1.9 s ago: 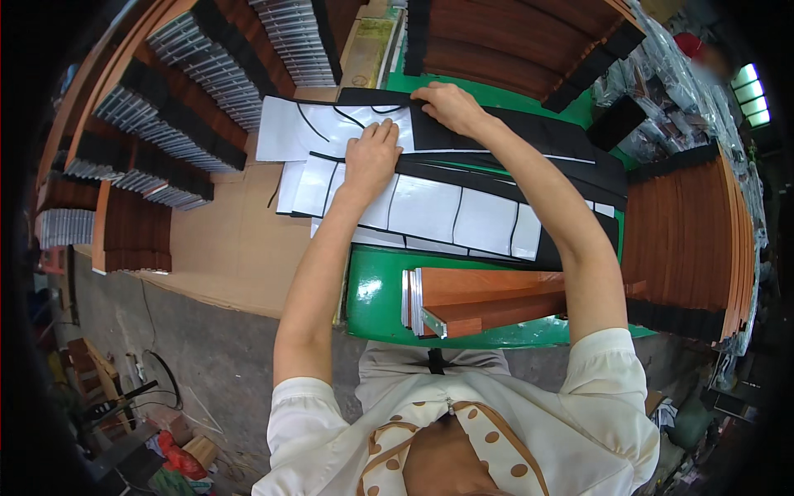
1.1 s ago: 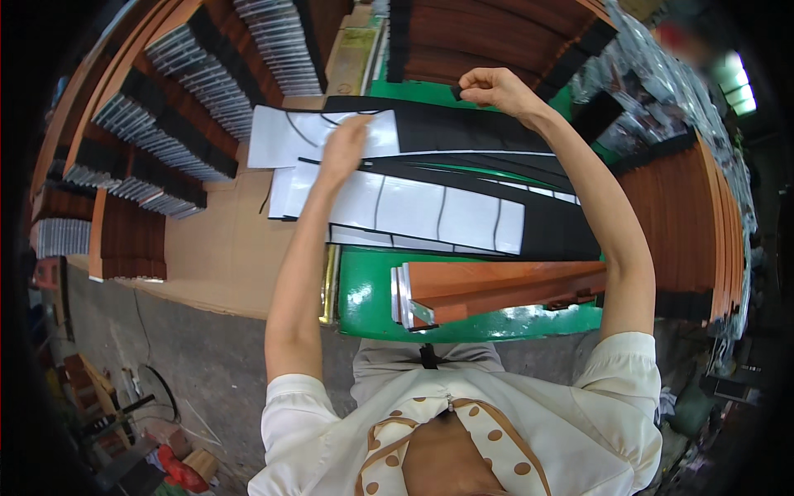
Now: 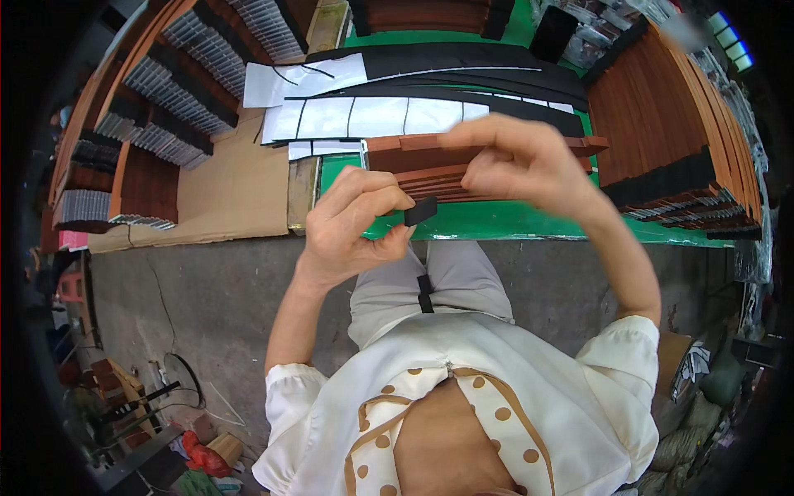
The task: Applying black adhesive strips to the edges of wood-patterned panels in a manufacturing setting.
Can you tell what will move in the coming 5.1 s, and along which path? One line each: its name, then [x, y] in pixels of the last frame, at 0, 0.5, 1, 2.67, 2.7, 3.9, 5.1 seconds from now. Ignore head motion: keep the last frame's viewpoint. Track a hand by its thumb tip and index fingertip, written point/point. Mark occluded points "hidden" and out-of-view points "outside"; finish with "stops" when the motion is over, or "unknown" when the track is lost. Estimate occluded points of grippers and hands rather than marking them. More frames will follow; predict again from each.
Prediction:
black adhesive strip: [421, 211] [413, 220] [388, 142] [383, 141] [383, 141] [385, 142] [392, 175]
left hand: [402, 223]/[408, 204] [411, 233]/[391, 200] [382, 162]/[371, 139] [382, 156]/[373, 132] [381, 156]/[372, 132] [384, 161]/[371, 130] [391, 194]/[367, 153]
right hand: [469, 184]/[446, 135] [438, 226]/[424, 205] [408, 151]/[398, 132] [407, 150]/[397, 131] [407, 151]/[397, 131] [410, 141]/[402, 131] [414, 185]/[401, 159]

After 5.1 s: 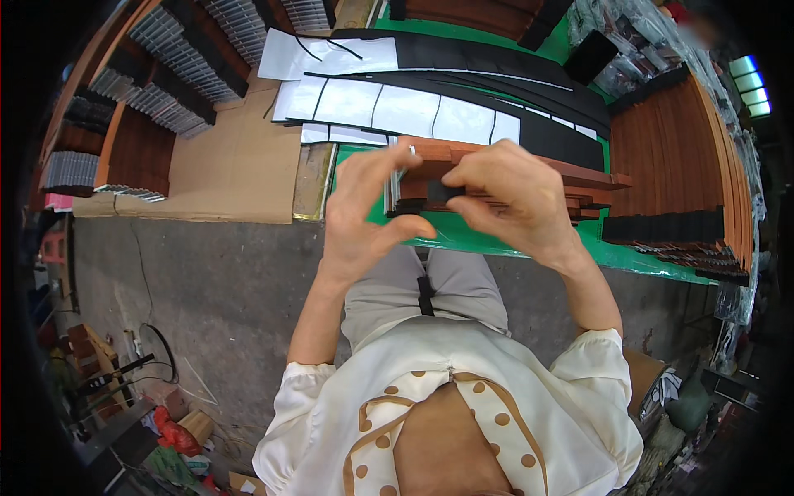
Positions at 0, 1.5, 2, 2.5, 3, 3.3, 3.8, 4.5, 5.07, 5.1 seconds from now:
black adhesive strip: [442, 192] [429, 153] stops
black adhesive strip: hidden hidden hidden hidden [556, 136] [533, 139] [532, 134] [571, 140] [579, 230] [579, 231]
pile of white-backed black adhesive sheets: [437, 117] [437, 117] [437, 117] [437, 117] [437, 117] [434, 124] [431, 126] [473, 119] stops
left hand: [432, 209]/[411, 159] [418, 167]/[407, 144] [416, 163]/[407, 140] [395, 171]/[410, 153] [392, 94]/[399, 80] [458, 144]/[482, 132] [463, 161]/[493, 148] [550, 139]/[578, 116] [577, 238]/[599, 230] [577, 236]/[598, 226]
right hand: [457, 203]/[453, 175] [444, 163]/[439, 145] [454, 158]/[446, 133] [446, 174]/[436, 155] [589, 105]/[581, 91] [538, 134]/[520, 125] [541, 131]/[538, 123] [602, 139]/[589, 144] [613, 244]/[601, 231] [618, 242]/[606, 226]

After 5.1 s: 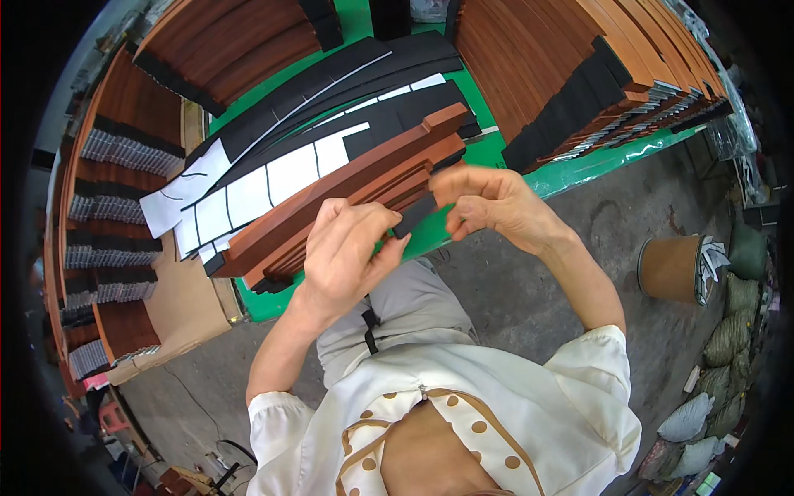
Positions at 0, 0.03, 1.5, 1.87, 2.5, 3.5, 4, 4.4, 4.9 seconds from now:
black adhesive strip: [215, 264] [215, 264] [215, 264] [215, 264] [215, 264] [215, 264] [215, 277] [216, 287] hidden
black adhesive strip: [416, 213] [415, 215] [435, 121] [434, 121] [436, 122] [447, 118] [457, 116] [446, 130] hidden
wood-patterned panel: [341, 184] [341, 184] [341, 184] [341, 184] [341, 184] [341, 184] [340, 180] [311, 202] [332, 203]
left hand: [393, 235]/[391, 219] [394, 232]/[391, 213] [426, 139]/[415, 125] [428, 138]/[413, 124] [428, 138]/[415, 123] [431, 136]/[431, 116] [255, 244]/[231, 225] [210, 286]/[221, 266] [229, 277]/[236, 264]

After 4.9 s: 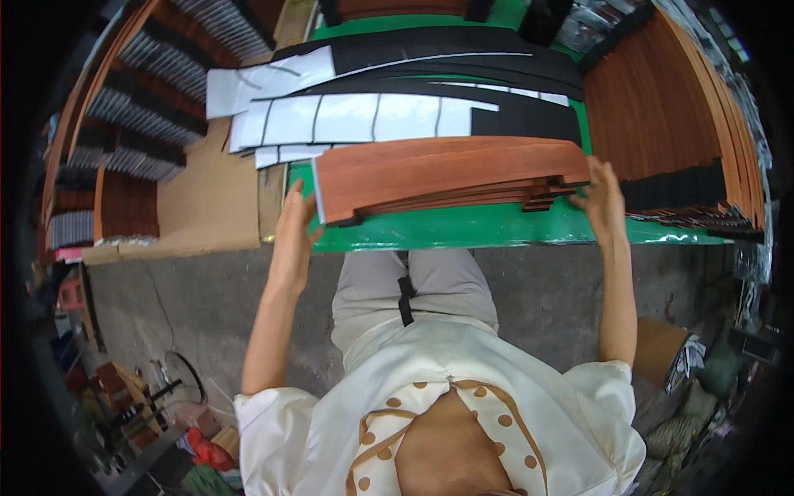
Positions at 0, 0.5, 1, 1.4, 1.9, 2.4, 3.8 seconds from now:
wood-patterned panel: [453, 167] [462, 184] [449, 212] [446, 230] [442, 236] [441, 239] [437, 282]
stack of wood-patterned panels: [453, 195] [462, 196] [442, 184] [443, 195] [440, 199] [438, 206] [431, 264]
left hand: [300, 193]/[303, 182] [315, 165]/[344, 189] [267, 182]/[292, 162] [309, 200]/[302, 173] [277, 194]/[304, 163] [296, 197]/[314, 170] [288, 242]/[325, 250]
right hand: [604, 164]/[586, 156] [582, 157]/[551, 175] [593, 171]/[553, 157] [567, 194]/[554, 166] [578, 182]/[551, 158] [580, 194]/[556, 166] [587, 223]/[544, 212]

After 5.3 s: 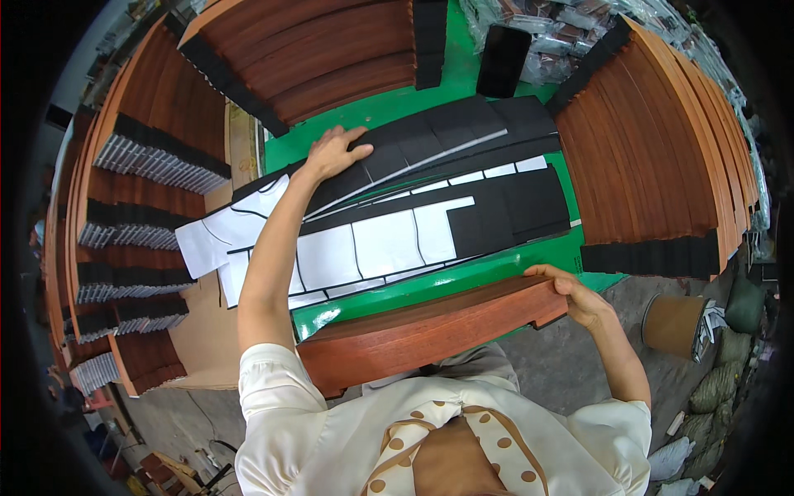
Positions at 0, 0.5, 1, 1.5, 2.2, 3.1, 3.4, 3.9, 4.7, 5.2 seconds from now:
wood-patterned panel: [440, 335] [435, 336] [419, 331] [422, 357] [332, 89] [325, 90] stops
stack of wood-patterned panels: [434, 325] [431, 328] [424, 321] [427, 343] [342, 107] stops
long sheet of black adhesive strips: [341, 181] [320, 212] [298, 209] stops
pile of white-backed black adhesive sheets: [356, 250] [360, 274] [359, 273] [359, 273] [359, 273] [359, 273] [364, 269] [360, 231] [350, 241] [350, 241]
wood-patterned panel: [122, 365] [122, 365] [122, 365] [122, 365] [122, 365] [122, 365] [122, 365] [122, 365] [119, 348] [119, 367]
left hand: [371, 150]/[363, 130] [342, 178]/[338, 158] [293, 348]/[316, 334] [282, 365]/[299, 338] [231, 138]/[256, 141] [285, 232]/[274, 205] [349, 316]/[351, 289] [341, 275]/[344, 256] [134, 361]/[115, 357] [131, 398]/[131, 394]
right hand: [556, 283]/[528, 273] [554, 284]/[525, 273] [559, 270]/[529, 261] [580, 280]/[545, 267] [458, 40]/[453, 58] [473, 140]/[470, 123] [468, 280]/[444, 266] [464, 229]/[445, 216] [436, 311]/[422, 315] [430, 340]/[419, 345]

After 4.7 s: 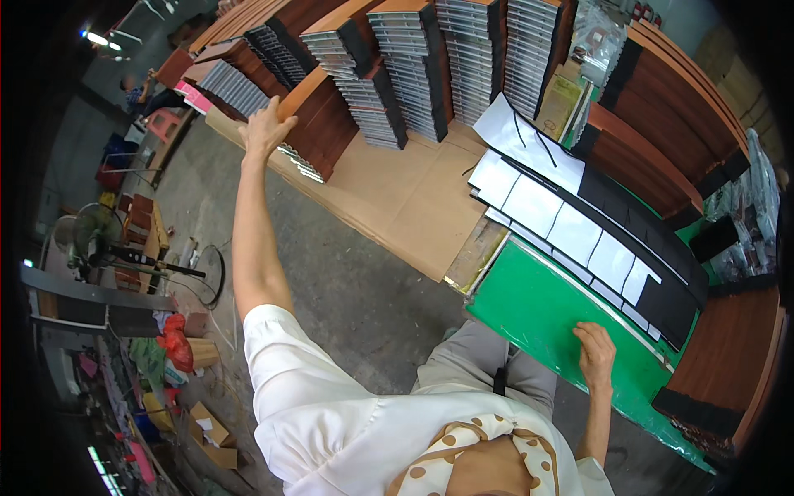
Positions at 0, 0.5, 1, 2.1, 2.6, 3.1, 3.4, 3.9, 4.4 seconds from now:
black adhesive strip: hidden hidden hidden [594, 200] [583, 195] [605, 202] [614, 254] [568, 338] [564, 339]
wood-patterned panel: [299, 94] [286, 102] [376, 248] [605, 336] stops
left hand: [295, 118]/[276, 97] [253, 134]/[249, 134] [307, 330]/[312, 309] [537, 254]/[546, 227] [562, 204]/[563, 185] [561, 200]/[563, 186] [585, 256]/[597, 235] [549, 336]/[559, 329] [540, 336]/[551, 315]
right hand: [584, 340]/[580, 333] [564, 355]/[559, 350] [505, 356]/[493, 351] [619, 318]/[631, 299] [586, 199]/[572, 190] [603, 202]/[608, 195] [621, 254]/[609, 260] [588, 341]/[592, 327] [561, 348]/[568, 335]

